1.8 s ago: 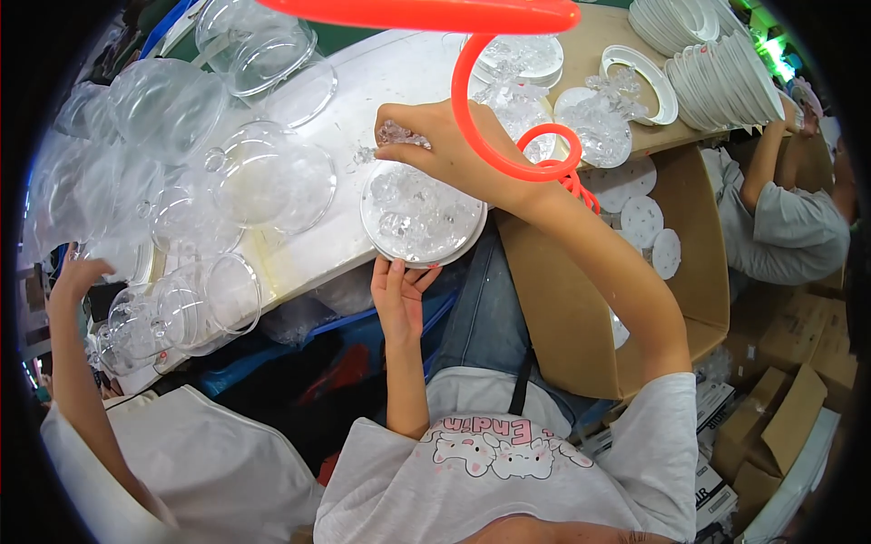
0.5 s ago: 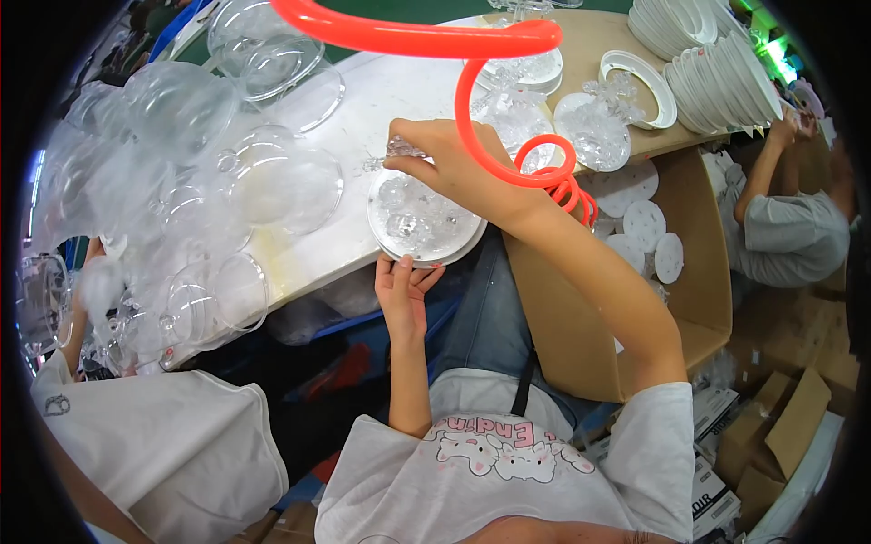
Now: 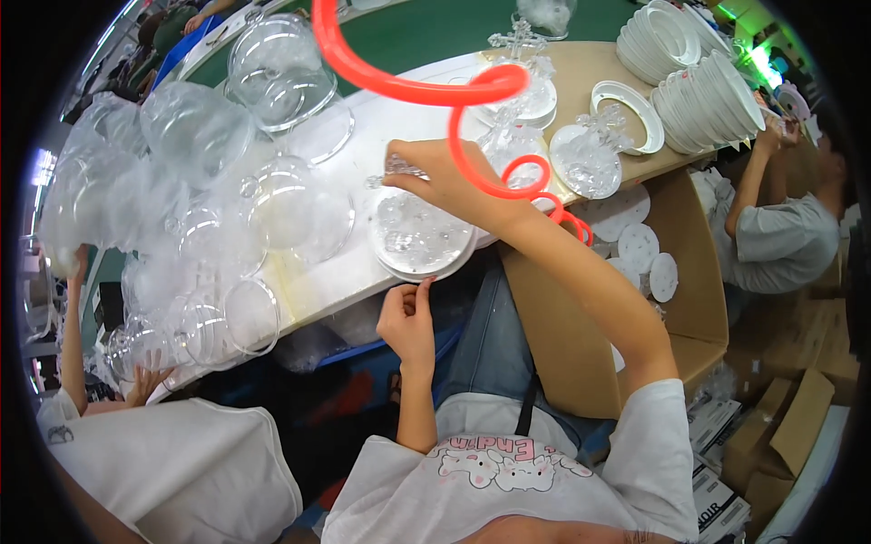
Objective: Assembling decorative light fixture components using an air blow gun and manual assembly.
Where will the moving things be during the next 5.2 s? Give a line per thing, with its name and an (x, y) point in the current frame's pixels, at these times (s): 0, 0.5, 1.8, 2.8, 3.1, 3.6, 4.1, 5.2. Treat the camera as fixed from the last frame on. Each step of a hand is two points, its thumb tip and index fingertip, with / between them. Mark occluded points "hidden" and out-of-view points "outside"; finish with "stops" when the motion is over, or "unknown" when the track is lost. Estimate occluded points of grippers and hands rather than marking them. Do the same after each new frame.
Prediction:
clear cross ornament on white disc: (418, 224) (401, 200) (388, 138) stops
white plastic ring base: (423, 237) (406, 213) (395, 155) stops
white plastic ring base: (627, 117) (627, 117) (633, 113) (397, 278) (422, 251) (429, 244) (420, 248) (457, 233)
clear cross ornament on white disc: (514, 155) (514, 155) (514, 155) (514, 155) (514, 155) (514, 155) (519, 173) (462, 200)
left hand: (425, 280)/(418, 292) (424, 249)/(374, 231) (474, 266)/(476, 254) (349, 295)/(352, 272) (379, 253)/(362, 237) (383, 243)/(376, 236) (372, 244)/(364, 237) (445, 291)/(445, 277)
right hand: (391, 182)/(403, 164) (380, 161)/(387, 137) (638, 151)/(639, 140) (472, 211)/(472, 173) (521, 121)/(547, 95) (501, 134)/(522, 124) (513, 126)/(521, 112) (463, 152)/(469, 146)

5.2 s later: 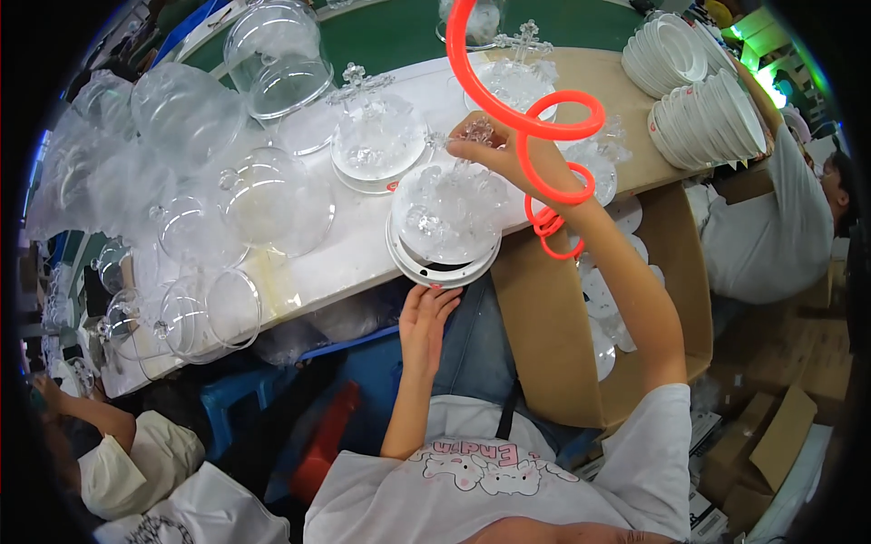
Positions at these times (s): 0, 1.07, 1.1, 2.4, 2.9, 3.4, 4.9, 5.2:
clear cross ornament on white disc: (449, 204) (451, 221) (452, 221) (451, 225) (450, 225) (452, 227) (445, 220) (445, 220)
left hand: (427, 294)/(428, 280) (452, 283)/(453, 268) (452, 283)/(452, 268) unknown
right hand: (453, 154)/(460, 148) (443, 181)/(450, 160) (441, 181)/(449, 160) (441, 184)/(450, 167) (446, 181)/(452, 171) (442, 180)/(447, 164) (512, 218)/(511, 206) (506, 266)/(493, 183)

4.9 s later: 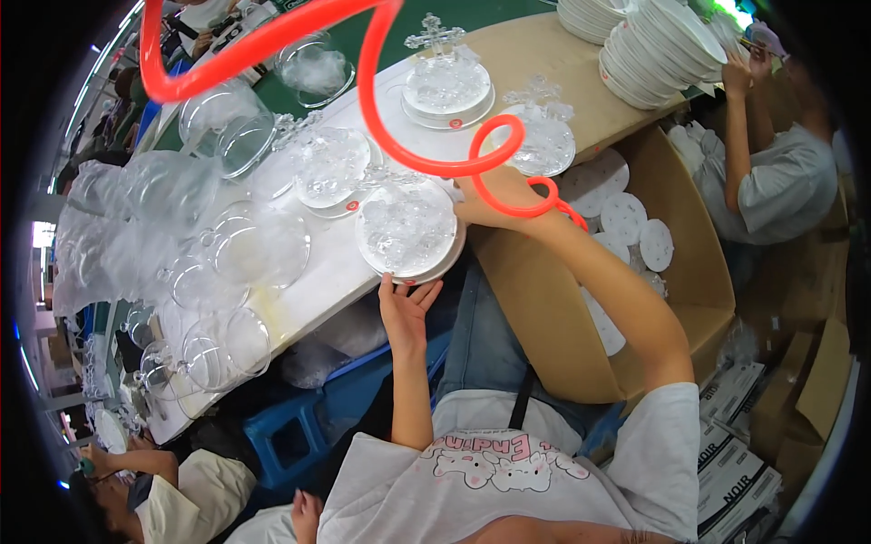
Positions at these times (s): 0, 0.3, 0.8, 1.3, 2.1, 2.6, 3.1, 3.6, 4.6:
white plastic ring base: (411, 235) (411, 234) (410, 233) (422, 212) (432, 185) (437, 180) stops
clear cross ornament on white disc: (406, 223) (404, 223) (404, 223) (415, 200) (422, 170) (431, 167) stops
white plastic ring base: hidden hidden hidden hidden hidden (702, 30) (733, 19) (610, 245) (598, 283)
left hand: (386, 275)/(402, 259) (404, 292)/(351, 275) (415, 281)/(357, 237) (437, 257)/(366, 219) (429, 228)/(371, 192) (410, 287)/(395, 267) (481, 318)/(487, 310) (564, 254)/(573, 235) (586, 309)/(582, 271)
right hand: (469, 205)/(468, 193) (474, 253)/(443, 176) (464, 242)/(434, 179) (480, 196)/(491, 195) (492, 357)/(493, 345) (692, 45)/(697, 33) (751, 62)/(744, 54) (643, 293)/(638, 273) (643, 277)/(617, 260)

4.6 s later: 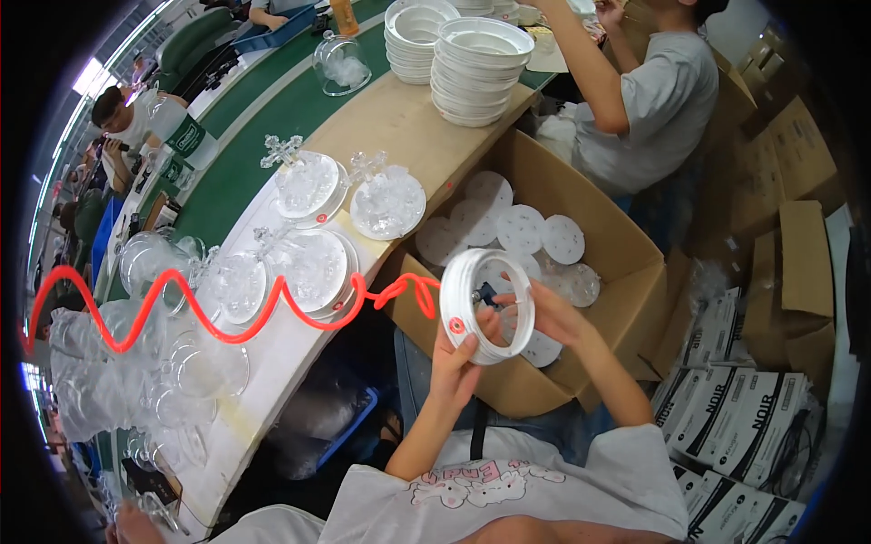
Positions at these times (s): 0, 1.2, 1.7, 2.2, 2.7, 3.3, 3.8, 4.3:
white plastic ring base: (486, 306) (321, 354) (407, 240) (416, 209) (374, 182) (375, 198) (388, 202) (389, 201)
clear cross ornament on white disc: (385, 199) (387, 192) (480, 91) (481, 128) (501, 139) (410, 156) (428, 152) (388, 175)
left hand: (472, 335)/(464, 302) (228, 367)/(239, 368) (397, 296)/(398, 282) (365, 229)/(378, 220) (390, 197)/(371, 187) (399, 231)/(380, 260) (416, 238)/(354, 208) (413, 231)/(343, 204)
right hand: (532, 281)/(506, 275) (382, 164)/(381, 147) (516, 67)/(511, 65) (520, 90)/(504, 92) (536, 104)/(524, 110) (424, 111)/(424, 106) (440, 120)/(441, 127) (385, 133)/(392, 126)

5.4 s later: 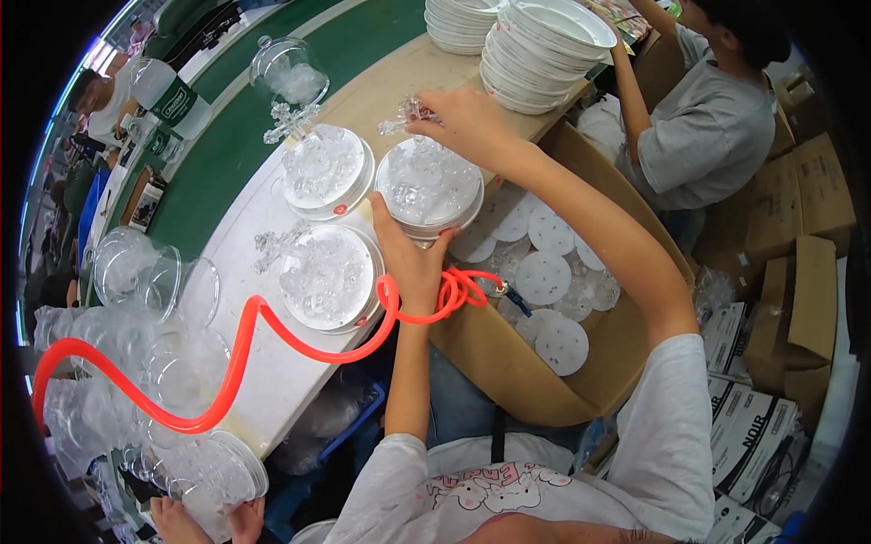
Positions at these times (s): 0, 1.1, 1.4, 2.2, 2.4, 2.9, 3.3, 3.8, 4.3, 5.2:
white plastic ring base: (336, 279) (336, 279) (336, 279) (336, 279) (336, 279) (335, 276) (313, 303) (271, 337) (278, 342) (278, 342)
clear cross ornament on white disc: (323, 275) (323, 275) (323, 275) (323, 275) (323, 275) (320, 271) (297, 301) (257, 333) (264, 334) (264, 334)
white plastic ring base: (430, 193) (430, 192) (431, 192) (432, 192) (429, 190) (424, 191) (408, 232) (350, 278) (357, 272) (357, 272)
clear cross ornament on white disc: (427, 174) (430, 175) (431, 175) (433, 175) (427, 175) (420, 174) (404, 217) (337, 274) (344, 258) (344, 258)
blue air blow gun with red coiled hose: (517, 299) (517, 299) (517, 299) (517, 299) (517, 299) (517, 299) (517, 299) hidden hidden (527, 334)
left hand: (455, 231)/(378, 195) (454, 232)/(383, 197) (454, 231)/(385, 198) (454, 232)/(392, 200) (450, 233)/(386, 200) (378, 300)/(287, 311) (353, 324)/(274, 332) (309, 347)/(242, 363) (383, 332)/(364, 321) (555, 370)/(553, 349)
right hand: (411, 127)/(422, 114) (410, 134)/(419, 117) (409, 133)/(418, 117) (414, 140)/(420, 109) (462, 180)/(468, 105) (450, 211)/(445, 133) (437, 247)/(427, 165) (376, 289)/(353, 211) (465, 286)/(468, 255) (554, 426)/(564, 408)

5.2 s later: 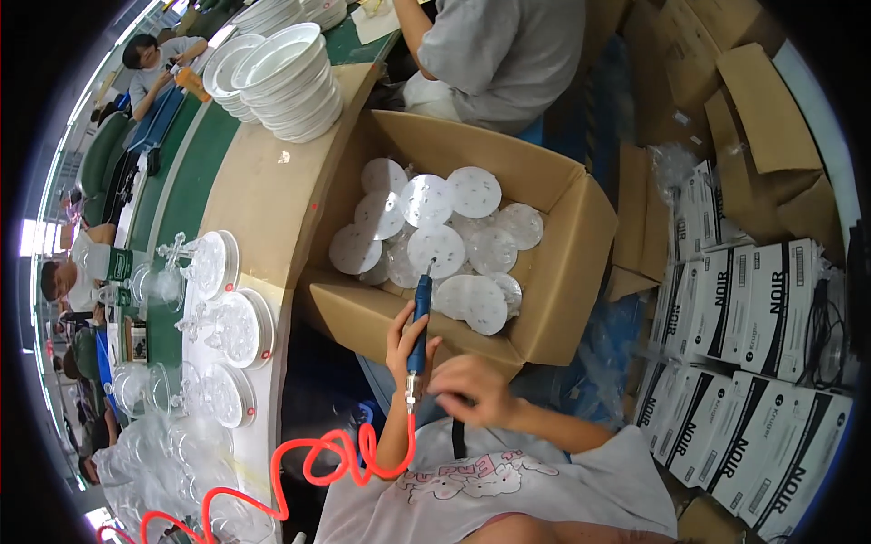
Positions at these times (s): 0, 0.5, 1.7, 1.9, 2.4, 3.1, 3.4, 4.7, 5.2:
blue air blow gun with red coiled hose: (421, 313) (547, 335) (584, 314) (581, 313) (577, 314) (579, 317) (569, 311) (553, 288) (476, 322)
clear cross ornament on white disc: (482, 305) (482, 305) (484, 312) (474, 296) (485, 307) (485, 301) (486, 241) (465, 218) (438, 208)
left hand: (443, 338)/(428, 319) (495, 376)/(505, 349) (477, 297)/(486, 289) (478, 283)/(481, 270) (499, 330)/(490, 267) (488, 275)/(486, 279) (474, 270)/(491, 262) (432, 214)/(449, 204) (401, 197)/(424, 190)
right hand: (447, 393)/(446, 373) (545, 337)/(536, 317) (576, 324)/(558, 302) (574, 325)/(555, 300) (570, 327)/(552, 301) (569, 328)/(556, 305) (555, 317)/(547, 299) (541, 287)/(537, 277) (462, 341)/(465, 323)

